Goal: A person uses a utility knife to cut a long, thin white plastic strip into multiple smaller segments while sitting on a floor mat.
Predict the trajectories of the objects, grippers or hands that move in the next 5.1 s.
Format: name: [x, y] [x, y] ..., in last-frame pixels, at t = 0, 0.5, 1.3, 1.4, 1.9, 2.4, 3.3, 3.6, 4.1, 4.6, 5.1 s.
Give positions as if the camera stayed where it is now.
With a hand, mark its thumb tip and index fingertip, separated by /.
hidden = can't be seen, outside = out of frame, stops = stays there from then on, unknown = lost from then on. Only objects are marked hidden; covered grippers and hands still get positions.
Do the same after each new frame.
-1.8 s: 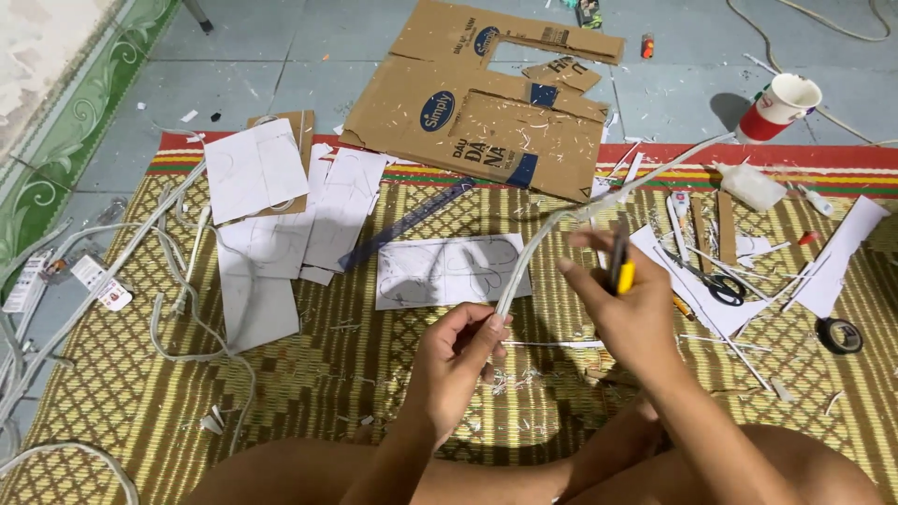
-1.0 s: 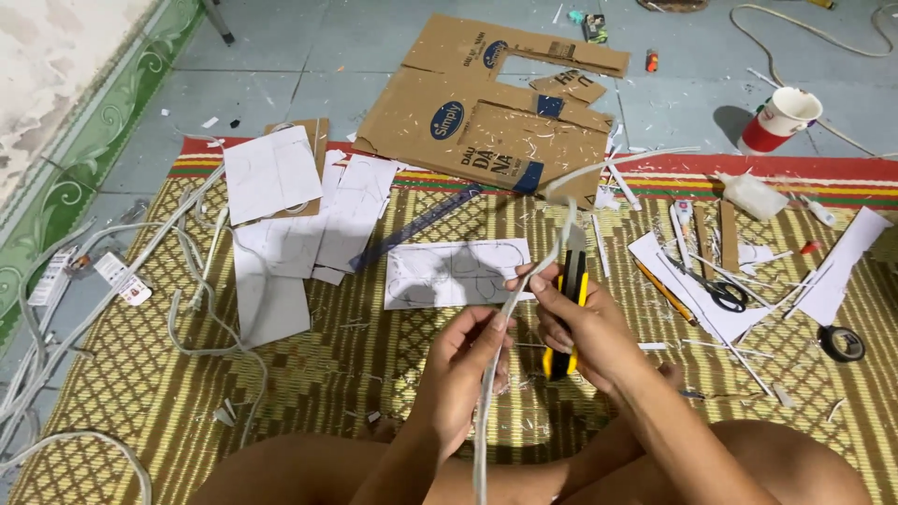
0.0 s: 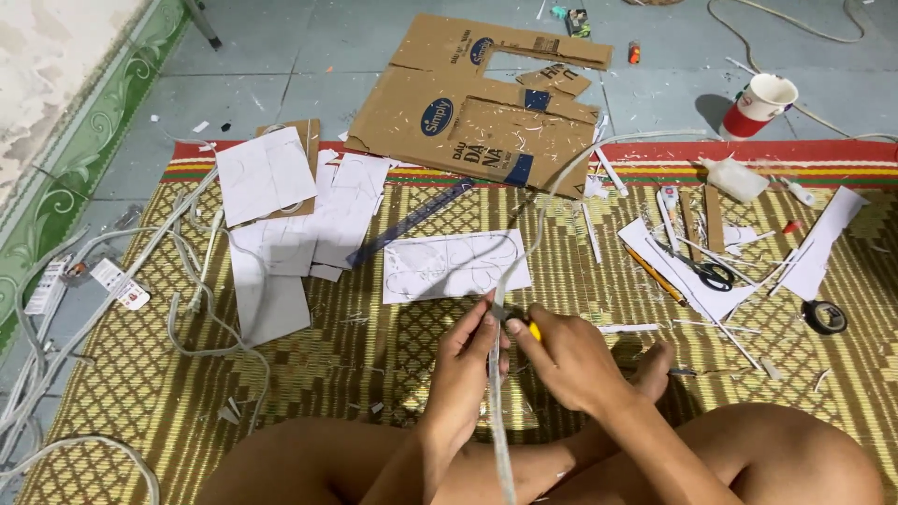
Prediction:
yellow and black utility knife: [529, 328] [519, 331] [517, 334] [518, 331] [559, 293] [569, 247] [567, 270] [564, 275] [563, 309] [539, 327] [531, 325]
long white plastic strip: [505, 278] [514, 273] [515, 265] [515, 266] [516, 272] [532, 235] [545, 249] [546, 248] [510, 250] [515, 263] [517, 263]
left hand: [492, 323]/[500, 298] [488, 319]/[499, 292] [488, 312]/[501, 285] [491, 314]/[503, 286] [481, 311]/[502, 286] [504, 322]/[521, 314] [504, 334]/[518, 312] [530, 337]/[535, 337] [504, 305]/[518, 317] [500, 309]/[516, 323] [499, 314]/[510, 333]
right hand: [516, 324]/[533, 346] [506, 329]/[530, 347] [503, 332]/[522, 345] [504, 329]/[527, 340] [559, 288]/[556, 325] [531, 242]/[514, 236] [532, 274]/[543, 304] [539, 285]/[559, 309] [549, 301]/[559, 339] [521, 323]/[549, 353] [513, 322]/[540, 348]

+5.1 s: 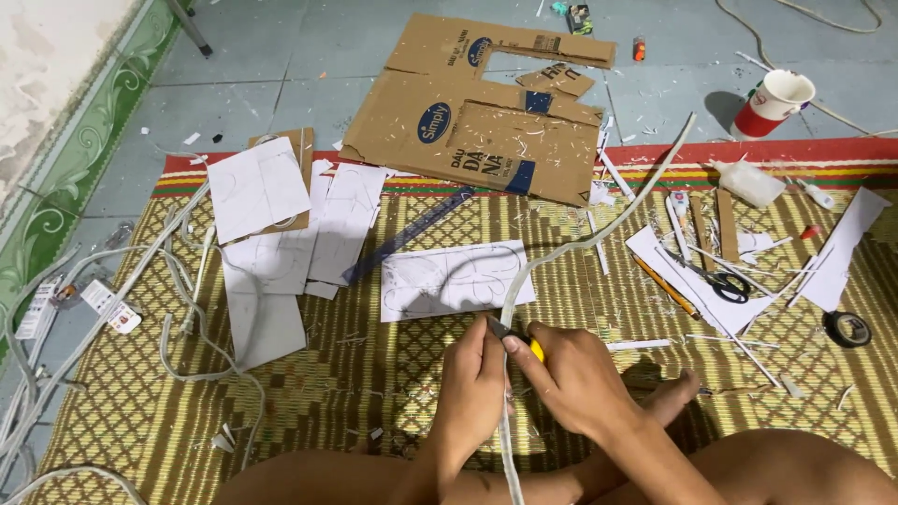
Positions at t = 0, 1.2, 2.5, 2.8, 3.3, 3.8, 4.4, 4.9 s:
yellow and black utility knife: [532, 345] [574, 318] [535, 341] [532, 339] [597, 298] [537, 340] [531, 346] [579, 296]
long white plastic strip: [516, 281] [547, 286] [515, 267] [517, 268] [521, 267] [522, 269] [515, 269] [514, 267]
left hand: [498, 335]/[511, 355] [501, 335]/[536, 364] [501, 334]/[504, 340] [499, 339]/[509, 344] [502, 351]/[506, 359] [504, 350]/[505, 363] [492, 353]/[492, 366] [495, 355]/[495, 369]
right hand: [513, 343]/[542, 368] [540, 309]/[523, 310] [523, 341]/[544, 359] [516, 341]/[546, 343] [589, 293]/[590, 311] [522, 341]/[548, 344] [514, 343]/[534, 345] [588, 298]/[576, 334]

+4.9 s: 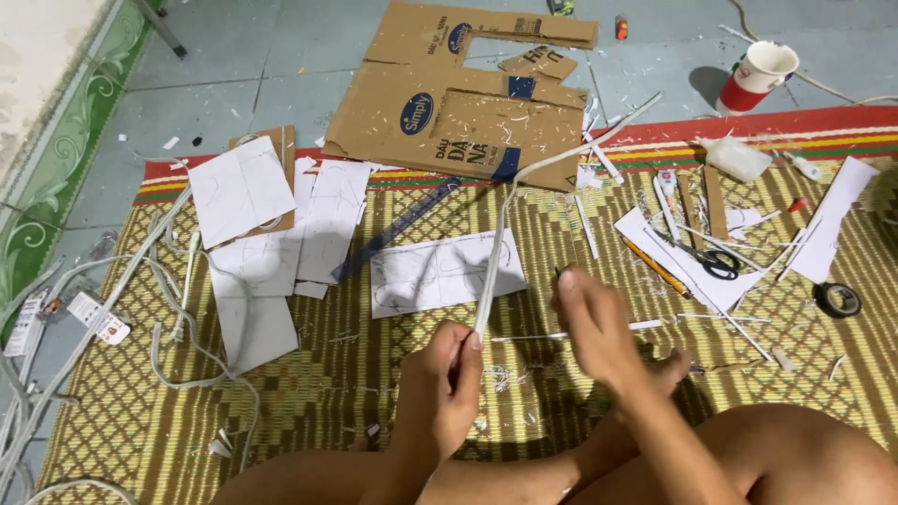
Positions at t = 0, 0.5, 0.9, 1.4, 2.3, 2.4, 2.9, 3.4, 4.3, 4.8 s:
yellow and black utility knife: [564, 281] [546, 312] [544, 315] [545, 299] [621, 278] [624, 274] [601, 239] [590, 290] [529, 337] [557, 306]
long white plastic strip: [495, 255] [525, 260] [527, 270] [518, 271] [493, 347] [525, 339] [482, 331] [506, 432] [486, 447] [464, 451]
left hand: [480, 345]/[481, 359] [492, 335]/[521, 361] [481, 321]/[508, 348] [499, 335]/[500, 348] [489, 332]/[482, 289] [517, 344]/[503, 365] [482, 335]/[507, 336] [508, 339]/[525, 342] [490, 324]/[511, 344] [466, 322]/[485, 350]
right hand: [572, 282]/[563, 319] [521, 299]/[506, 282] [527, 300]/[509, 278] [521, 277]/[494, 270] [597, 281]/[581, 271] [591, 275]/[575, 270] [567, 252]/[562, 240] [541, 282]/[530, 278] [515, 340]/[550, 346] [544, 301]/[562, 321]

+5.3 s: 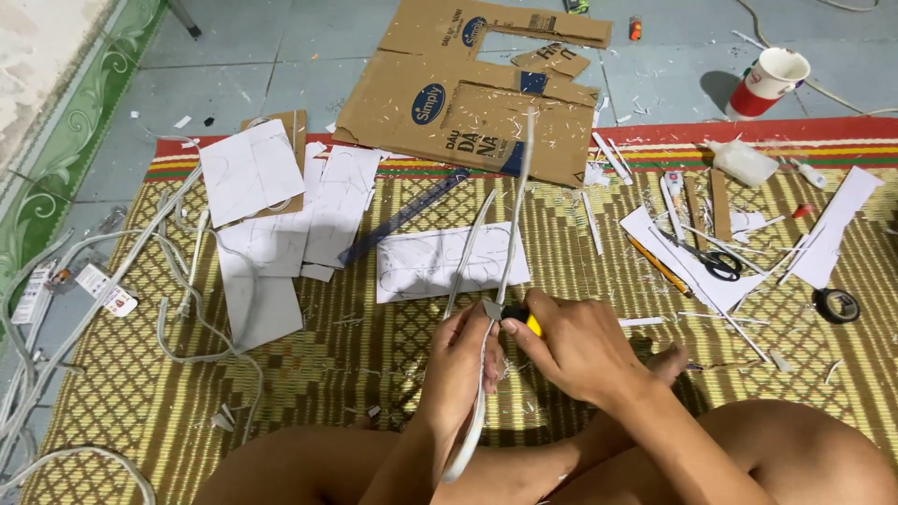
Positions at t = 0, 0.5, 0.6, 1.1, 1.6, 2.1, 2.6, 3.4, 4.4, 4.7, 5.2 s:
yellow and black utility knife: [528, 321] [547, 313] [528, 319] [536, 306] [521, 322] [532, 320] [540, 320] [629, 249] [519, 329] [521, 328] [532, 322]
long white plastic strip: [473, 428] [463, 432] [466, 433] [469, 433] [460, 431] [463, 431] [470, 430] [449, 443] [467, 448] [468, 449] [484, 447]
left hand: [487, 311]/[501, 331] [474, 305]/[489, 334] [481, 302]/[499, 326] [476, 310]/[493, 333] [479, 312]/[489, 331] [492, 320]/[499, 341] [499, 320]/[507, 342] [470, 340]/[485, 357] [483, 308]/[502, 323] [480, 305]/[495, 340] [480, 316]/[499, 350]
right hand: [512, 325]/[536, 315] [534, 310]/[547, 320] [513, 319]/[533, 327] [518, 304]/[536, 315] [505, 321]/[526, 329] [518, 325]/[543, 315] [529, 323]/[550, 318] [626, 240]/[619, 257] [505, 329]/[525, 324] [504, 328]/[528, 331] [520, 318]/[527, 323]

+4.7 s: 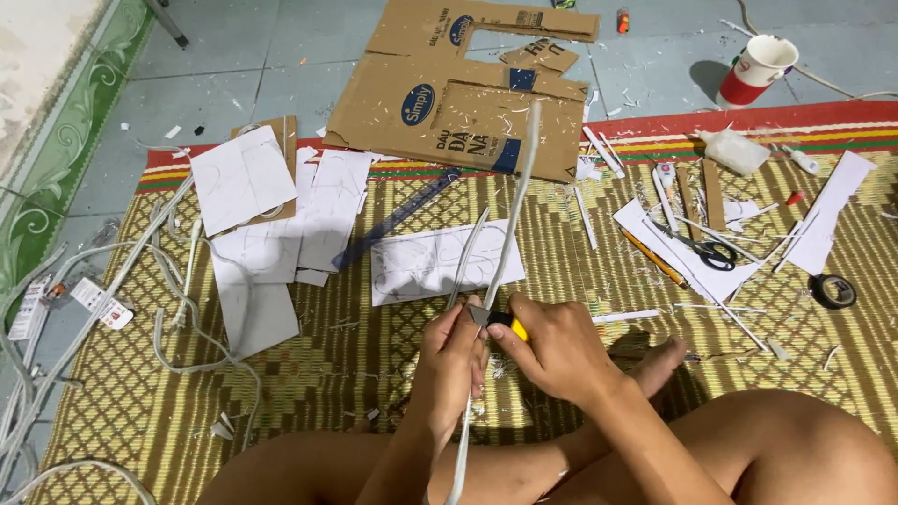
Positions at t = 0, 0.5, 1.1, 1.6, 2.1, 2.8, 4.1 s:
yellow and black utility knife: [514, 325] [525, 318] [523, 317] [512, 324] [518, 320] [535, 309] [548, 292]
long white plastic strip: [463, 449] [479, 446] [466, 446] [476, 445] [489, 444] [506, 443] [506, 440]
left hand: [471, 304]/[487, 338] [471, 314]/[492, 348] [460, 305]/[481, 327] [472, 317]/[493, 337] [474, 323]/[498, 347] [496, 335]/[507, 336] [507, 332]/[509, 350]
right hand: [496, 326]/[520, 328] [513, 315]/[520, 320] [504, 312]/[519, 330] [497, 322]/[512, 322] [505, 316]/[518, 314] [519, 307]/[526, 324] [537, 286]/[537, 312]

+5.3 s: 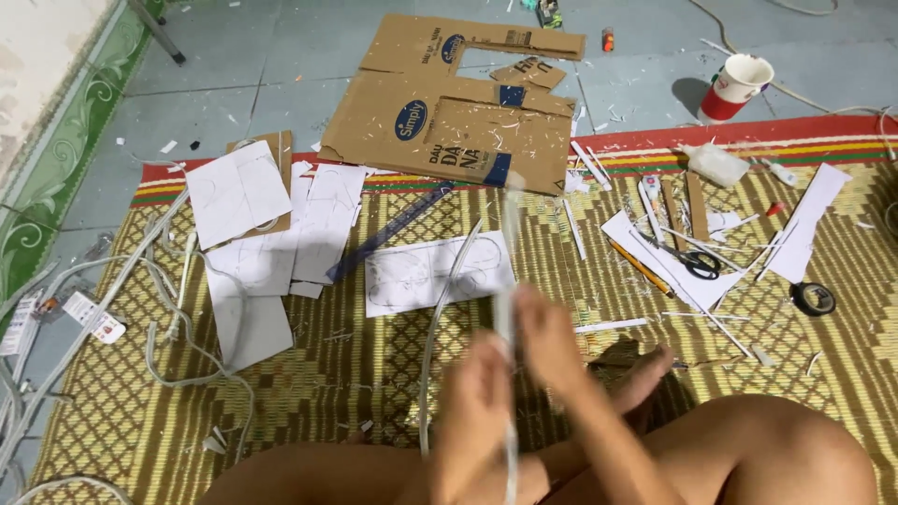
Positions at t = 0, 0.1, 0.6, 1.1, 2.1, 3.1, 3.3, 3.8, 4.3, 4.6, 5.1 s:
yellow and black utility knife: [525, 276] [524, 273] [507, 329] [508, 332] [560, 302] [561, 216] [563, 215] [686, 127] [664, 143] [617, 145] [572, 128]
long white plastic strip: [511, 449] [511, 448] [491, 428] [493, 424] [512, 433] [513, 248] [495, 259] [431, 243] [403, 226] [400, 243] [397, 214]
left hand: [502, 369]/[512, 360] [507, 359]/[514, 371] [475, 320]/[485, 325] [471, 318]/[485, 327] [527, 353]/[533, 348] [511, 252]/[525, 257] [500, 270]/[506, 255] [394, 267]/[404, 267] [382, 251]/[371, 245] [381, 266]/[370, 276] [379, 232]/[386, 248]
right hand: [524, 297]/[510, 324] [531, 279]/[533, 319] [492, 325]/[506, 349] [492, 327]/[504, 341] [531, 293]/[509, 277] [540, 191]/[520, 206] [537, 194]/[523, 206] [641, 126]/[632, 152] [626, 120]/[631, 133] [592, 130]/[592, 137] [547, 121]/[554, 141]

